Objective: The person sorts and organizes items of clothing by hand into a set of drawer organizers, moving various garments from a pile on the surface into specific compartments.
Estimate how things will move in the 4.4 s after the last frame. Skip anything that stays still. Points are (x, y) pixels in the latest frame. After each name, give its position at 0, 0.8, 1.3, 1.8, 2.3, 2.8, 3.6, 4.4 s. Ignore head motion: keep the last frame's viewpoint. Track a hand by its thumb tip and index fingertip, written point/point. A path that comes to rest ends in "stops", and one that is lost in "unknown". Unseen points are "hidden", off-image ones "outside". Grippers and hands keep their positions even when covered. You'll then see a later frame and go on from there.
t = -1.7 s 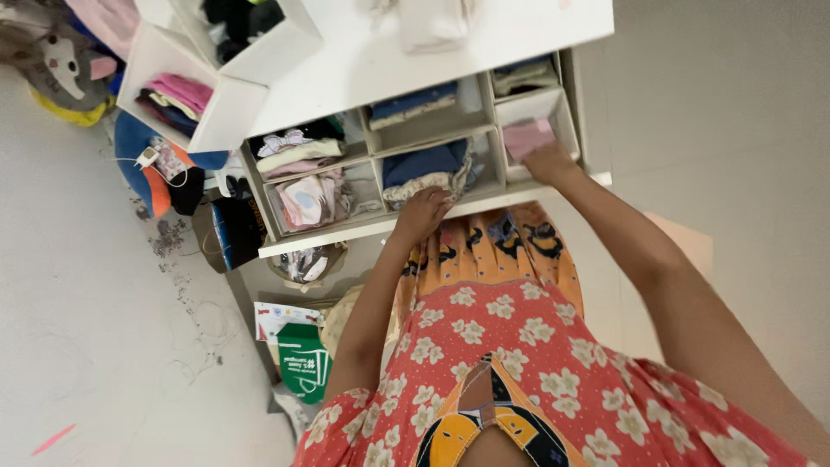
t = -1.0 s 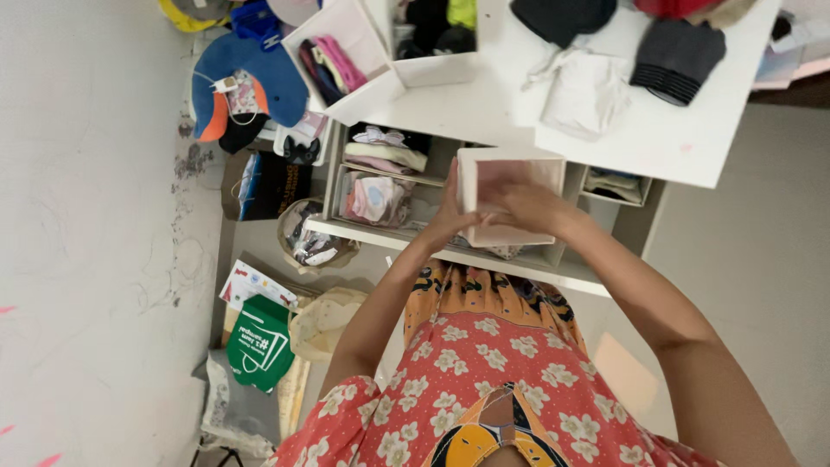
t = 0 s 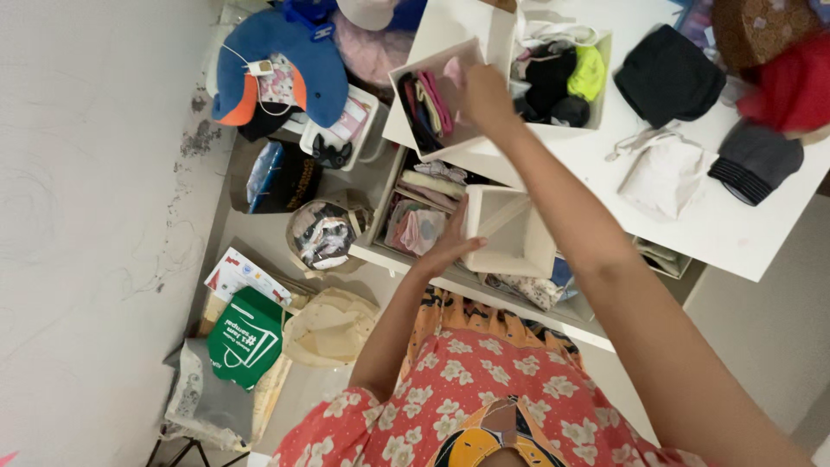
small cream fabric organizer box: (508, 231) (558, 239) (574, 234) (512, 179) (512, 160) stops
small folded pink cloth: (455, 71) (418, 111) stops
white cloth with tie strings: (661, 175) (661, 175) (661, 175) (643, 167) (700, 263) (662, 334) (646, 270) (628, 263)
left hand: (486, 244)/(463, 195) (532, 253)/(514, 196) (562, 246)/(534, 202) (502, 204)/(479, 180) (468, 202)/(468, 188) (649, 321)/(648, 293) (620, 227)/(620, 220) (653, 224)/(651, 212)
right hand: (463, 87)/(461, 77) (598, 233)/(629, 193) (623, 252)/(637, 226) (574, 197)/(600, 157) (691, 283)/(714, 262) (663, 343)/(662, 320) (652, 277)/(655, 260) (603, 269)/(609, 251)

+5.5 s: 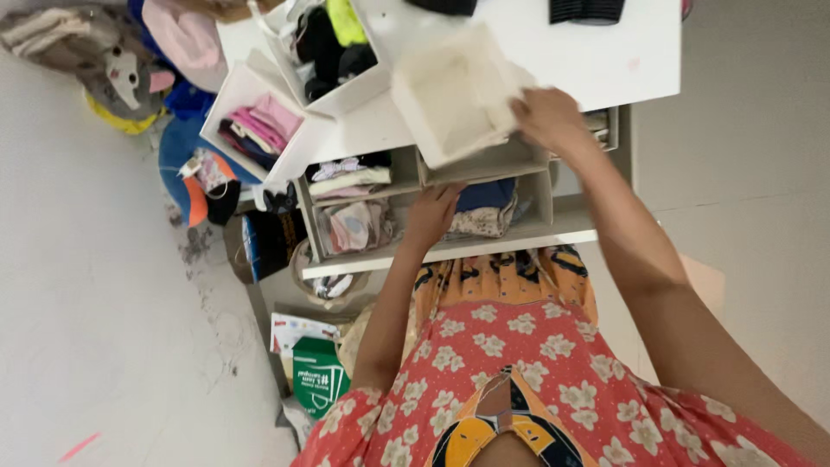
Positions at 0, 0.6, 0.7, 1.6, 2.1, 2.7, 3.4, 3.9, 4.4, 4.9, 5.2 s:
small cream fabric organizer box: (460, 97) (591, 176) (590, 175) (588, 175) (595, 164) (595, 164) hidden hidden hidden hidden hidden
organizer box of pink and dark clothes: (263, 126) (263, 126) (263, 126) (263, 126) (263, 126) (263, 126) (263, 126) (283, 110) (280, 138) (444, 174) (519, 156)
organizer box of black and neon clothes: (329, 52) (329, 52) (329, 52) (329, 52) (329, 52) (329, 52) (329, 52) (329, 52) (389, 66) (598, 143) (645, 161)
white drawer with six compartments: (464, 208) (464, 208) (464, 208) (464, 208) (464, 208) (486, 191) hidden hidden hidden hidden hidden
white drawer with blue, white and mustard clothes: hidden hidden hidden hidden hidden hidden (469, 172) (450, 162) stops
left hand: (453, 195)/(460, 181) (469, 225)/(476, 218) (468, 227)/(476, 219) (414, 225)/(418, 215) (316, 164)/(296, 137) (442, 239)/(442, 205) (368, 172)/(396, 143) (319, 149)/(306, 133) (306, 185)/(309, 177) (441, 218)/(445, 209) (507, 194)/(512, 186)
right hand: (512, 97)/(525, 106) (643, 184)/(644, 194) (640, 188)/(641, 197) (552, 224)/(563, 217) (540, 254)/(540, 248) (529, 237)/(521, 228) (522, 138)/(516, 117) (418, 108)/(417, 93) (429, 90)/(433, 88) (604, 196)/(605, 195) (629, 220)/(631, 217)

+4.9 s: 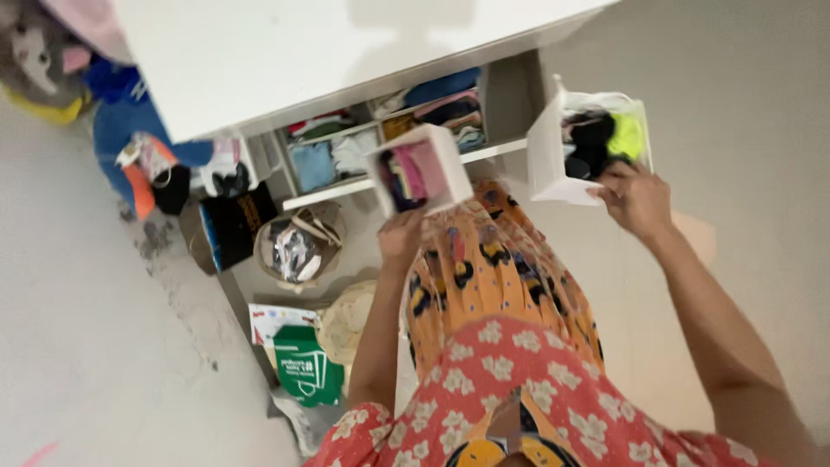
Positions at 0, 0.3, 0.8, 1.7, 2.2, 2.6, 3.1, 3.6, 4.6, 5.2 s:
organizer box of pink and dark clothes: (418, 173) (498, 142) (505, 127) (489, 168) (482, 161) (493, 140) (559, 90) (547, 111) (526, 129) hidden
organizer box of black and neon clothes: (594, 145) (640, 158) (631, 125) (551, 85) hidden hidden hidden hidden hidden hidden
white drawer with blue, white and mustard clothes: (402, 136) (402, 136) (402, 136) (402, 136) (402, 136) (402, 136) (402, 136) (402, 136) (410, 162) hidden
left hand: (416, 221)/(421, 211) (487, 183)/(492, 173) (497, 151)/(494, 141) (483, 206)/(482, 205) (473, 205)/(477, 200) (490, 185)/(494, 181) (541, 124)/(546, 125) (544, 148)/(541, 142) (392, 198)/(415, 181) (363, 142)/(389, 123)
right hand: (595, 194)/(596, 192) (618, 213)/(621, 210) (612, 186)/(603, 179) (549, 119)/(547, 116) (544, 63)/(546, 51) (558, 89)/(556, 78) (592, 75)/(595, 62) (574, 127)/(579, 121) (510, 175)/(502, 176) (482, 119)/(488, 96)

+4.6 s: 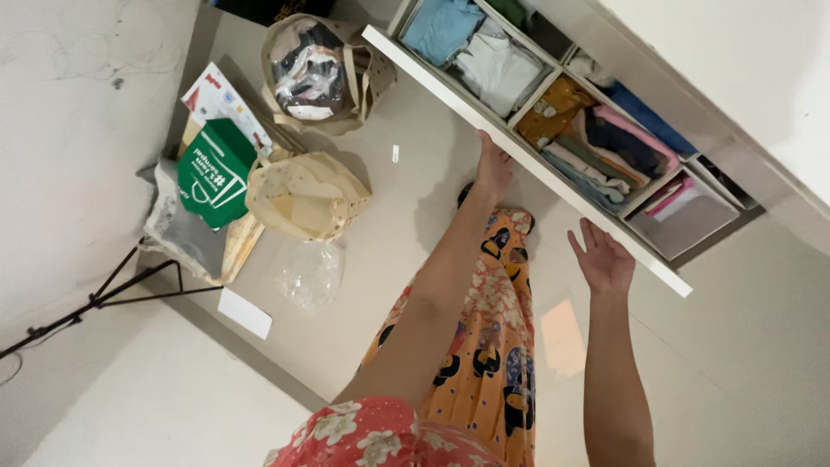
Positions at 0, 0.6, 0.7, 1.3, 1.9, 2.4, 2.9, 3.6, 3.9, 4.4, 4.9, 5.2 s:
left hand: (477, 132)/(506, 136) (517, 42)/(553, 51) (524, 32)/(553, 43) (669, 156)/(660, 144) outside outside outside outside outside outside (501, 68)/(498, 39) (454, 140)/(452, 117)
right hand: (608, 235)/(599, 226) (649, 156)/(674, 139) (653, 149)/(681, 128) outside outside outside outside outside outside outside outside (791, 238)/(823, 216)

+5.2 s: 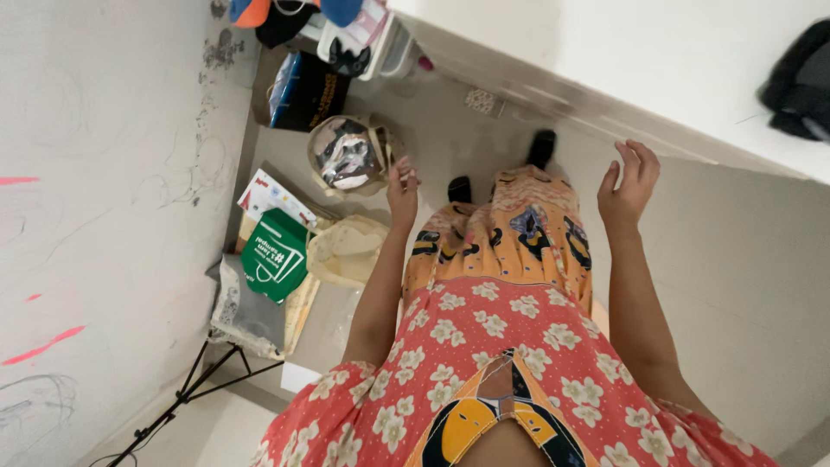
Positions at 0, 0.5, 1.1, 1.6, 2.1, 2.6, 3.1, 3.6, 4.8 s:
white drawer with bulky garments: hidden hidden hidden hidden (517, 98) (528, 117) (520, 128) (516, 132) (510, 97)
pale pink garment: hidden hidden hidden hidden hidden (555, 108) (555, 108) (555, 108) (533, 98)
left hand: (412, 172)/(407, 159) (423, 148)/(423, 139) (475, 128)/(477, 117) (495, 119)/(491, 102) (488, 112)/(498, 82) (485, 135)/(487, 110) (463, 176)/(468, 152) (469, 168)/(461, 155) (501, 139)/(508, 142)
right hand: (617, 164)/(619, 145) (568, 155)/(567, 136) (534, 133)/(544, 113) (543, 133)/(553, 114) (542, 134)/(554, 111) (525, 145)/(541, 136) (505, 181)/(517, 172) (501, 180)/(512, 180) (504, 172)/(513, 163)

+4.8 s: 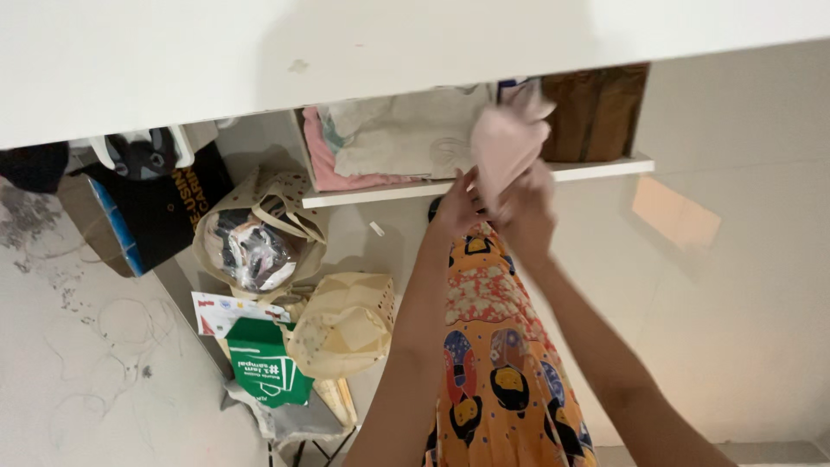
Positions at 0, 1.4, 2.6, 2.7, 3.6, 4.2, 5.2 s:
pale pink garment: (508, 145) (506, 436) (665, 192) outside hidden hidden outside
folded off-white garment: (402, 132) (402, 132) (402, 132) (402, 132) (402, 132) (408, 135) (292, 243)
right hand: (504, 210)/(509, 194) (506, 388)/(491, 316) (589, 234)/(582, 202) (626, 183)/(626, 152) (619, 82)/(681, 45) (458, 167)/(478, 160) (449, 246)/(444, 195)

